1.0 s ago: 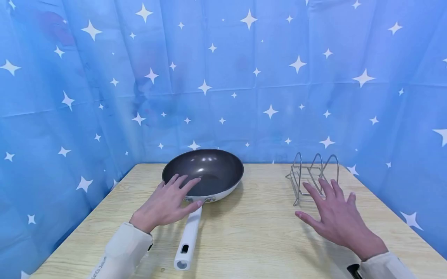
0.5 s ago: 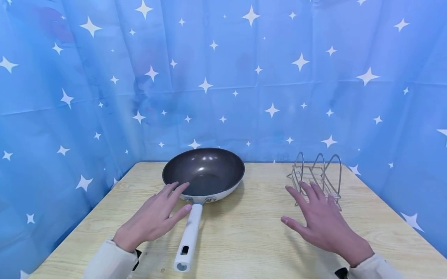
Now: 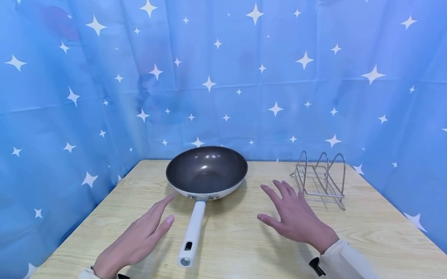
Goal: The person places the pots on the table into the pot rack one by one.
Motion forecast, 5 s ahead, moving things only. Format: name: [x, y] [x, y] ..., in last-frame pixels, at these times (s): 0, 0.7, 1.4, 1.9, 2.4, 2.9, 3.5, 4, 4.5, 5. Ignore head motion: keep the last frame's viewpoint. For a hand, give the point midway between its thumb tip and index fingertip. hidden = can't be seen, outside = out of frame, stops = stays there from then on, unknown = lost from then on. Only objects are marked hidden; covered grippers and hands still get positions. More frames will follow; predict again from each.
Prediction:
white frying pan with dark interior: [207, 174] [207, 174] [207, 174] [207, 174] [206, 175] [206, 174] [206, 174] [207, 175] [210, 175] [215, 168]
left hand: [178, 206] [178, 207] [196, 218] [198, 227] [201, 233] [202, 232] [206, 230] [212, 230] [214, 231] [223, 227]
right hand: [266, 201] [251, 212] [234, 208] [205, 216] [199, 216] [199, 213] [201, 213] [204, 213] [205, 213] [210, 209]

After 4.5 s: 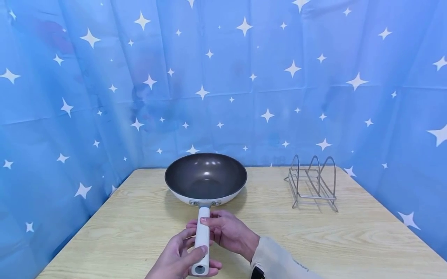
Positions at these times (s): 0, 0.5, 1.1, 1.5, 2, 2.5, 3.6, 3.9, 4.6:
white frying pan with dark interior: [206, 180] [211, 172] [216, 165] [219, 160] [225, 156] [232, 154] [233, 144] [238, 141] [251, 122]
left hand: [212, 236] [220, 231] [227, 225] [232, 224] [232, 223] [243, 222] [256, 226] [265, 224] [280, 212]
right hand: [202, 218] [207, 214] [215, 206] [219, 203] [224, 200] [228, 196] [234, 194] [241, 191] [256, 177]

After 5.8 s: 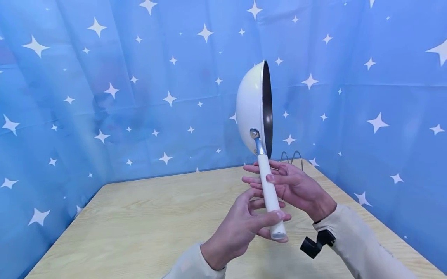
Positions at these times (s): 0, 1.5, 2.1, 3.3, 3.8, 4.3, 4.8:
white frying pan with dark interior: hidden [277, 121] [281, 125] [286, 141] [288, 145] stops

